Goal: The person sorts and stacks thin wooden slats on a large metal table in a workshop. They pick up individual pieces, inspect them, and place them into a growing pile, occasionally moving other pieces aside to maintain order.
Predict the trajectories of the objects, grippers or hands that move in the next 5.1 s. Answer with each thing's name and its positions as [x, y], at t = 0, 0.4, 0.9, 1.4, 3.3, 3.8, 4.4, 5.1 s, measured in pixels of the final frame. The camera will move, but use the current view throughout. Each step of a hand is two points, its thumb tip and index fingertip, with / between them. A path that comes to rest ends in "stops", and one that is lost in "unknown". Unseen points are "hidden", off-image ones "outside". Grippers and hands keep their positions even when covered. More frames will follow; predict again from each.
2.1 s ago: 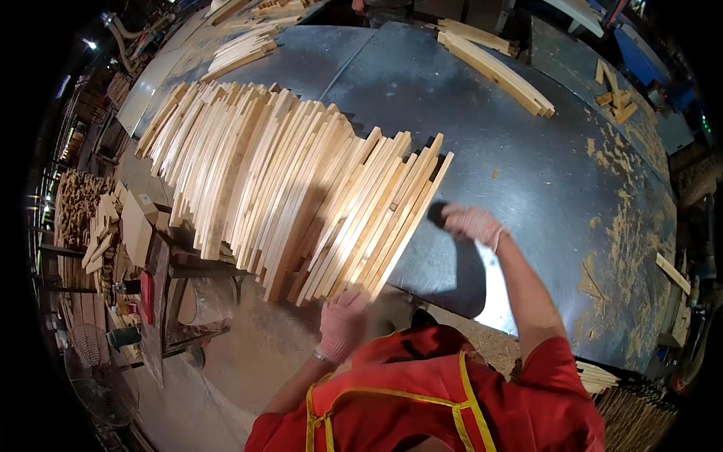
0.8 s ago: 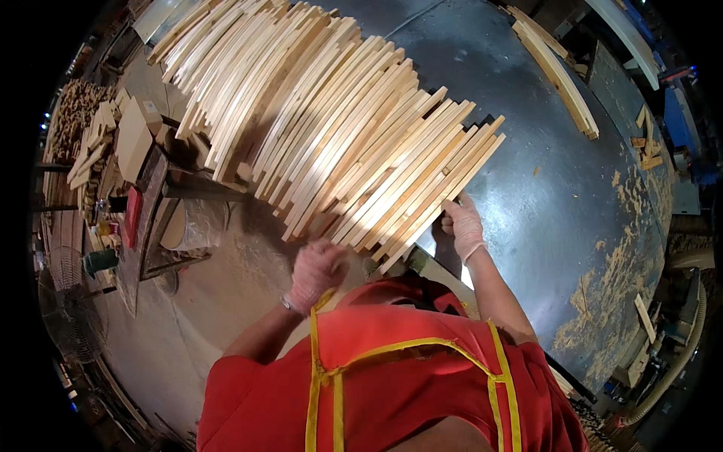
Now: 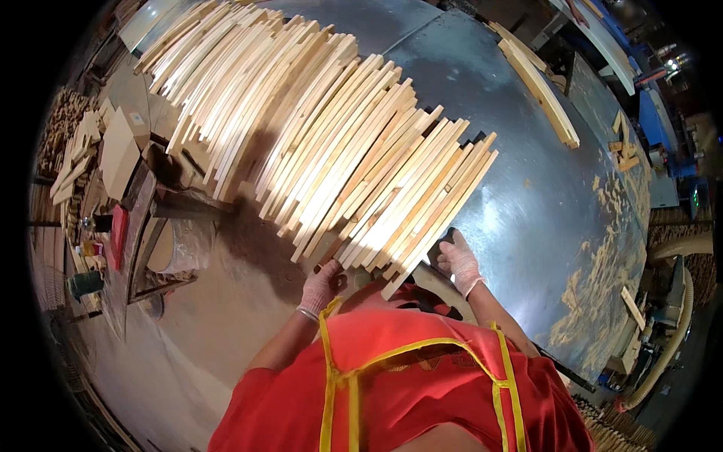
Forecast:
pale wooden slat: [445, 223] [446, 225] [447, 224] [459, 219] [485, 199] [557, 213] [579, 175] [588, 178]
loose bunch of wooden slats: [416, 198] [414, 203] [417, 200] [424, 203] [409, 170] stops
left hand: [335, 262]/[336, 263] [335, 266]/[339, 274] [339, 261]/[346, 271] [350, 267]/[352, 275] [445, 267]/[442, 244] [447, 195]/[450, 170] [432, 196]/[439, 168] [425, 192]/[434, 165]
right hand: [443, 245]/[453, 232] [441, 246]/[446, 229] [442, 246]/[448, 230] [446, 246]/[448, 231] [470, 239]/[454, 223] [531, 241]/[531, 222] [563, 199]/[559, 190] [578, 204]/[571, 195]

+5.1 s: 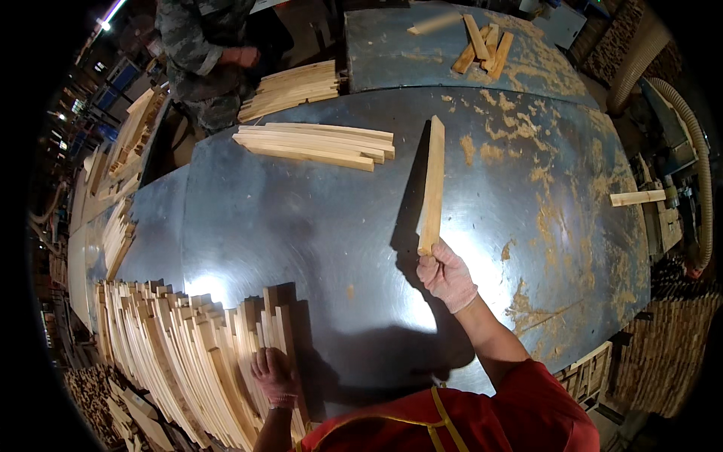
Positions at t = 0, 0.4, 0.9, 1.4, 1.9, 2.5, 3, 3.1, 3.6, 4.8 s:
pale wooden slat: [433, 183] [412, 168] [255, 179] [205, 221] [200, 233] [194, 234] [186, 239] [178, 240] [173, 186] [170, 78]
right hand: [438, 243]/[425, 234] [409, 246]/[398, 235] [243, 246]/[240, 254] [149, 324]/[148, 320] [149, 341]/[147, 338] [130, 335]/[129, 339] [127, 348]/[119, 350] [127, 353]/[118, 353] [139, 270]/[126, 277] [349, 293]/[345, 270]

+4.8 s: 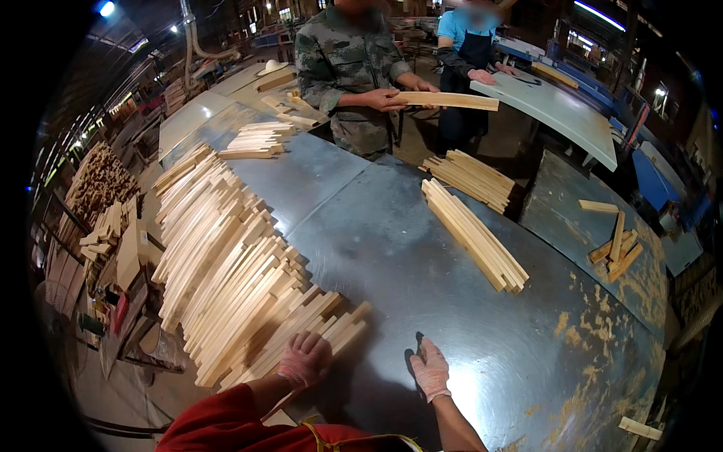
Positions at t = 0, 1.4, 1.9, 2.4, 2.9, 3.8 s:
small bundle of wooden slats: [474, 235] [474, 235] [469, 244] [440, 377] [410, 398] [364, 394]
left hand: [325, 365]/[325, 348] [323, 365]/[325, 342] [321, 366]/[323, 346] [325, 366]/[324, 345] [338, 420]/[343, 399] [320, 414]/[323, 399]
right hand: [412, 356]/[422, 339] [460, 283]/[485, 255] [478, 291]/[495, 257] [425, 434]/[459, 419] [382, 433]/[424, 423] [350, 420]/[379, 409]

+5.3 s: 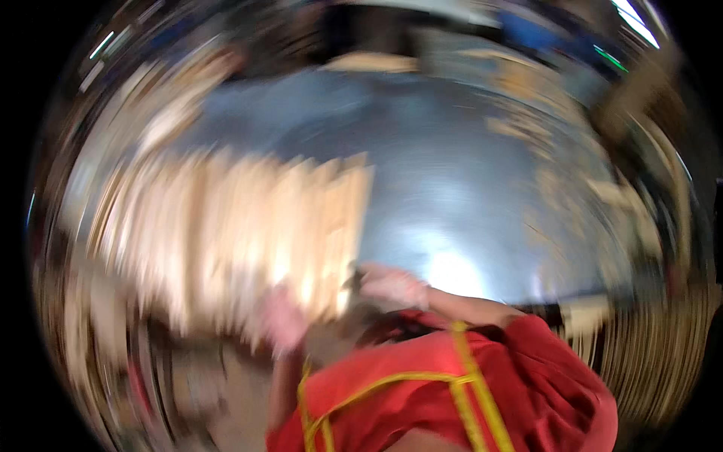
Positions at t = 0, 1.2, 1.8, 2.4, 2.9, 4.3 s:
knotty wooden slat: [616, 194] [616, 194] [616, 194] [616, 194] [595, 186] [406, 263]
left hand: [290, 310]/[275, 292] [484, 332]/[484, 320] [483, 283]/[478, 277] [520, 238]/[522, 223] [527, 239]/[519, 225] [408, 361]/[392, 356]
right hand: [362, 294]/[353, 278] [680, 324]/[697, 309] [682, 336]/[705, 324] [607, 201]/[610, 198] [585, 179]/[582, 180] [416, 283]/[413, 271]

